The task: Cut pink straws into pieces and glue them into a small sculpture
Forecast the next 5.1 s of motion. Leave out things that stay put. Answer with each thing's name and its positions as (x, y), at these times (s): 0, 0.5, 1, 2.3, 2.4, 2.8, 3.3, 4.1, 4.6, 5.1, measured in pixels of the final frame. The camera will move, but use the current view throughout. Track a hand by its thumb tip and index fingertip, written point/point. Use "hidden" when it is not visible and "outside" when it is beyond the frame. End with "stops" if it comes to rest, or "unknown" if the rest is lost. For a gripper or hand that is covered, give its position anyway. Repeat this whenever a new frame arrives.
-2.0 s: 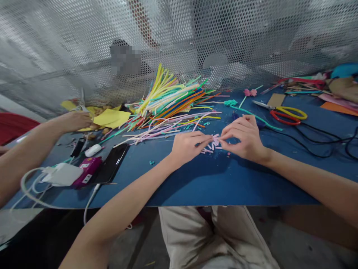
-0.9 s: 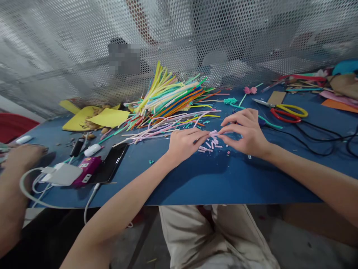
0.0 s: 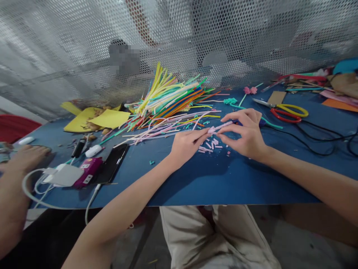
pink fuzzy-straw sculpture: (218, 128) (218, 129) (219, 129) (216, 139) (216, 139) (216, 137) (215, 137) stops
left hand: (209, 137)/(210, 132) (208, 138)/(210, 132) (207, 138)/(210, 131) (210, 142)/(212, 139) (210, 142)/(213, 139) (212, 141)/(211, 140) (211, 141)/(210, 139) (210, 138)/(208, 139) (205, 135)/(204, 139) (210, 140)/(210, 134)

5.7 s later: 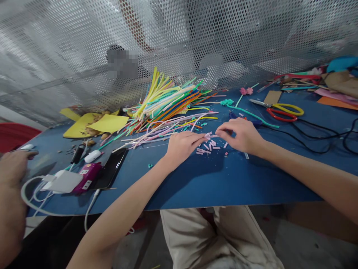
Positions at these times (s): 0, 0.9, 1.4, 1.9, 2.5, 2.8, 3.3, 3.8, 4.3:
pink fuzzy-straw sculpture: (211, 136) (212, 132) (211, 130) (214, 131) (219, 141) (221, 143) stops
scissors with red and yellow handles: (277, 109) (272, 107) (280, 82) (242, 125) (230, 138) (229, 140) stops
left hand: (205, 141)/(205, 138) (202, 136)/(203, 133) (202, 135)/(201, 130) (200, 136)/(203, 132) (203, 144)/(207, 138) (205, 146)/(208, 140) (206, 146)/(207, 143) stops
right hand: (218, 132)/(219, 134) (269, 112)/(280, 104) (272, 95)/(288, 83) (236, 139)/(240, 129) (226, 151)/(234, 135) (226, 154)/(233, 138) (224, 155)/(234, 139) (224, 154)/(232, 138) (226, 148)/(237, 137)

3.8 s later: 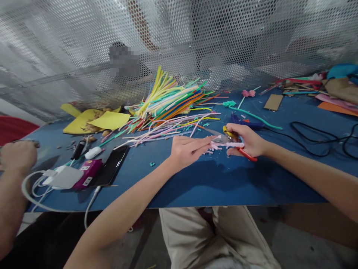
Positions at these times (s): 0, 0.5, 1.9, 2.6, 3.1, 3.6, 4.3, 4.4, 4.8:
scissors with red and yellow handles: (230, 140) (230, 140) (236, 130) (262, 114) (268, 116) stops
right hand: (227, 154)/(235, 139) (228, 148)/(240, 138) (228, 137)/(240, 136) (259, 112)/(269, 110) (230, 141)/(226, 136) (225, 143)/(225, 143) (223, 141)/(227, 143) stops

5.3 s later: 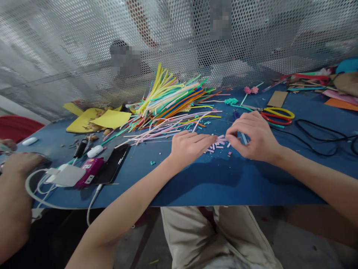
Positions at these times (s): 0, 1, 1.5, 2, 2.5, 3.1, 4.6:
pink fuzzy-straw sculpture: (222, 139) (217, 135) (218, 134) (222, 134) (225, 135) (221, 134) (219, 149)
dark blue hot glue gun: (238, 116) (238, 116) (238, 116) (238, 116) (238, 116) (238, 116) (242, 122)
left hand: (211, 143)/(214, 139) (208, 139)/(208, 136) (208, 139)/(207, 136) (210, 139)/(211, 137) (210, 139)/(211, 137) (210, 138)/(210, 139) (208, 147)/(207, 148)
right hand: (227, 137)/(230, 139) (225, 139)/(225, 142) (224, 140)/(222, 132) (217, 142)/(215, 129) (217, 141)/(217, 135) (220, 136)/(219, 135) (250, 123)/(248, 114)

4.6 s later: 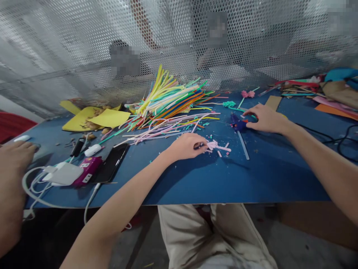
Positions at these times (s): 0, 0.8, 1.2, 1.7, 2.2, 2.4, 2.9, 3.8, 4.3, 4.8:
pink fuzzy-straw sculpture: (218, 147) (222, 156) stops
dark blue hot glue gun: (239, 124) (259, 101) (259, 100) (246, 115) (238, 119) (231, 125) (230, 127) (237, 121) stops
left hand: (207, 147)/(206, 148) (208, 152)/(208, 150) (208, 148)/(210, 147) (204, 138)/(205, 137) (206, 139)/(204, 138) (209, 143)/(207, 141) (210, 144)/(210, 143) (201, 153)/(203, 152) (206, 149)/(208, 149) (205, 147)/(208, 148)
right hand: (247, 125)/(245, 117) (250, 113)/(250, 111) (249, 112)/(249, 116) (240, 124)/(236, 129) (226, 130)/(227, 133) (218, 132)/(219, 135) (217, 133)/(216, 138) (225, 128)/(225, 131) stops

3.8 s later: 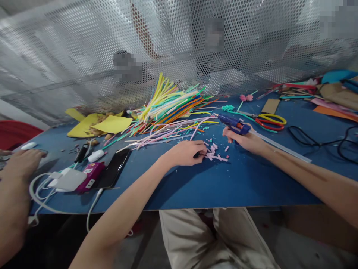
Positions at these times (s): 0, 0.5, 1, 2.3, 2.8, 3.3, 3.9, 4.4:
dark blue hot glue gun: (235, 125) (235, 125) (237, 123) (241, 128) (246, 130) (245, 136) stops
left hand: (202, 157)/(204, 156) (207, 153)/(209, 152) (205, 151)/(208, 152) (203, 146)/(206, 142) (204, 144)/(204, 142) (205, 147)/(206, 144) stops
right hand: (224, 131)/(225, 135) (224, 131)/(225, 135) (225, 131)/(227, 134) (230, 136)/(231, 141) (244, 131)/(239, 143) (245, 137)/(237, 149) (244, 140)/(240, 151) (243, 140)/(240, 151)

